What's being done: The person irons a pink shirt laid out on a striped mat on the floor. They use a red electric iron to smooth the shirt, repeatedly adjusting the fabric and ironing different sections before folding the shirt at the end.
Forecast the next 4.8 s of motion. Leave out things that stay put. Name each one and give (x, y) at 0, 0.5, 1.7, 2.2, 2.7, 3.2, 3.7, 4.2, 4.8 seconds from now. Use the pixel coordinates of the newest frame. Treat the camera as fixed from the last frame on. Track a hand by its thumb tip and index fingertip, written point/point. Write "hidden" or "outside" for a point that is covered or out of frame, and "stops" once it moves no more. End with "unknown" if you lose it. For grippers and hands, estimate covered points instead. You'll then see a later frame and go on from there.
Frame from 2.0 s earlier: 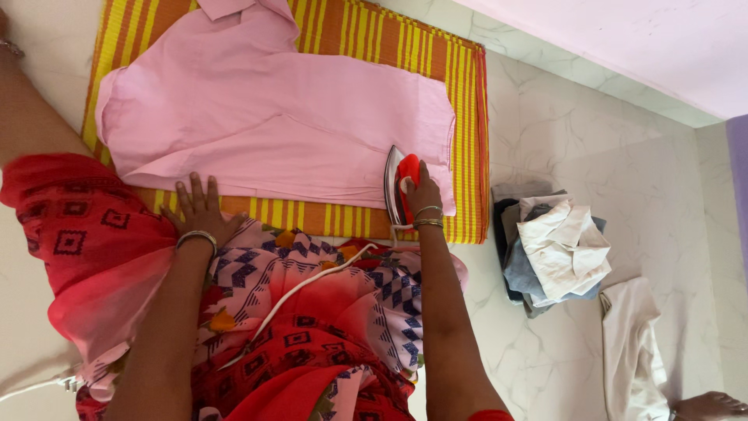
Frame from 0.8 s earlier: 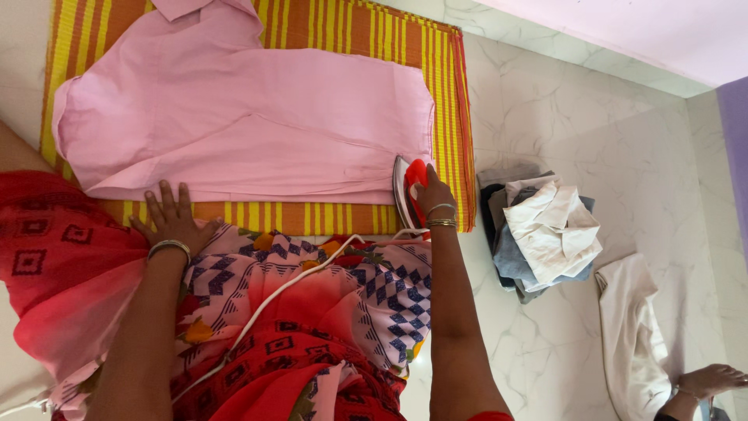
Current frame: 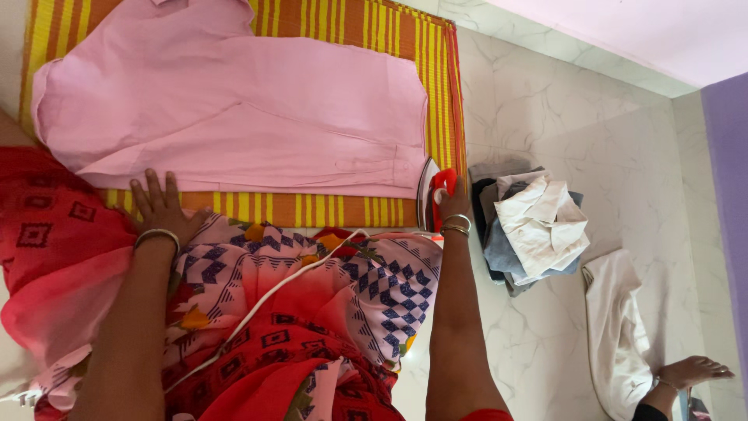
pink shirt: (231, 110) (231, 110) (233, 110) (244, 157) (250, 151) (250, 151) (257, 147) (253, 155) (253, 199)
red electric iron: (436, 194) (458, 202) stops
left hand: (210, 210)/(169, 172) (184, 190)/(137, 167) (91, 143)/(64, 134) (110, 222)/(80, 220) (123, 168)/(92, 154) (205, 49)/(204, 47) (200, 34)/(205, 24) (200, 34)/(206, 36) (150, 199)/(162, 195)
right hand: (442, 188)/(458, 172) (416, 196)/(429, 179) (414, 203)/(417, 189) (421, 231)/(421, 230) (406, 164)/(413, 146) (419, 142)/(422, 124) (414, 139)/(418, 126) (414, 148)/(419, 137) (436, 211)/(440, 203)

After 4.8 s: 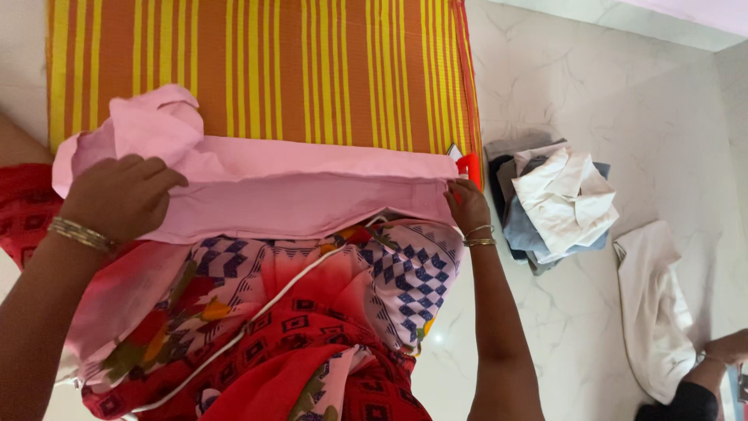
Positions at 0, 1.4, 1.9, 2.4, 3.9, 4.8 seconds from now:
pink shirt: (257, 187) (256, 193) (246, 171) (236, 134) (229, 152) (215, 137)
left hand: (163, 191)/(174, 188) (217, 155)/(220, 135) (167, 117)/(163, 115) (201, 178)/(192, 150) (243, 255)/(245, 242) (132, 155)/(121, 149)
right hand: (445, 192)/(448, 184) (413, 192)/(408, 173) (423, 147)/(423, 140) (425, 180)/(415, 172) (251, 245)/(231, 220) (270, 153)/(251, 104)

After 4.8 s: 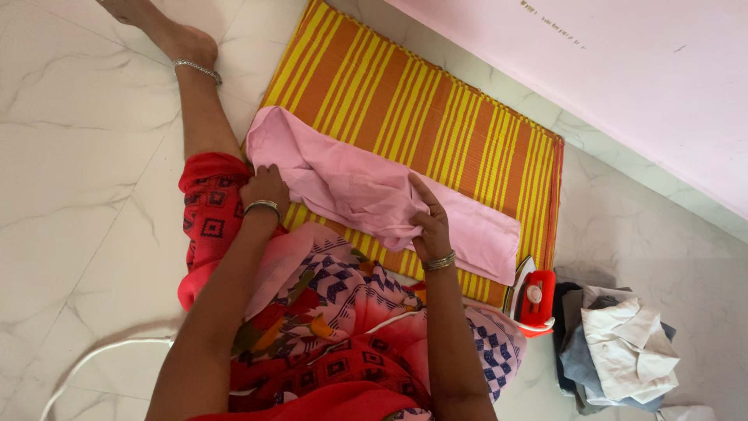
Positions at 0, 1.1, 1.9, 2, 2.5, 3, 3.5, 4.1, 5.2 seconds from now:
left hand: (283, 181)/(276, 174) (313, 192)/(310, 189) (305, 182)/(305, 180) (307, 179)/(305, 179) (303, 174)/(299, 174) (304, 171)/(297, 172) (303, 168)/(294, 167) (310, 166)/(295, 161) (325, 204)/(311, 173)
right hand: (411, 219)/(411, 178) (365, 273)/(349, 267) (406, 219)/(405, 212) (463, 225)/(465, 221) (529, 237)/(518, 232) (524, 257)/(523, 245) (554, 233)/(552, 222) (501, 246)/(508, 235) (528, 276)/(561, 276)

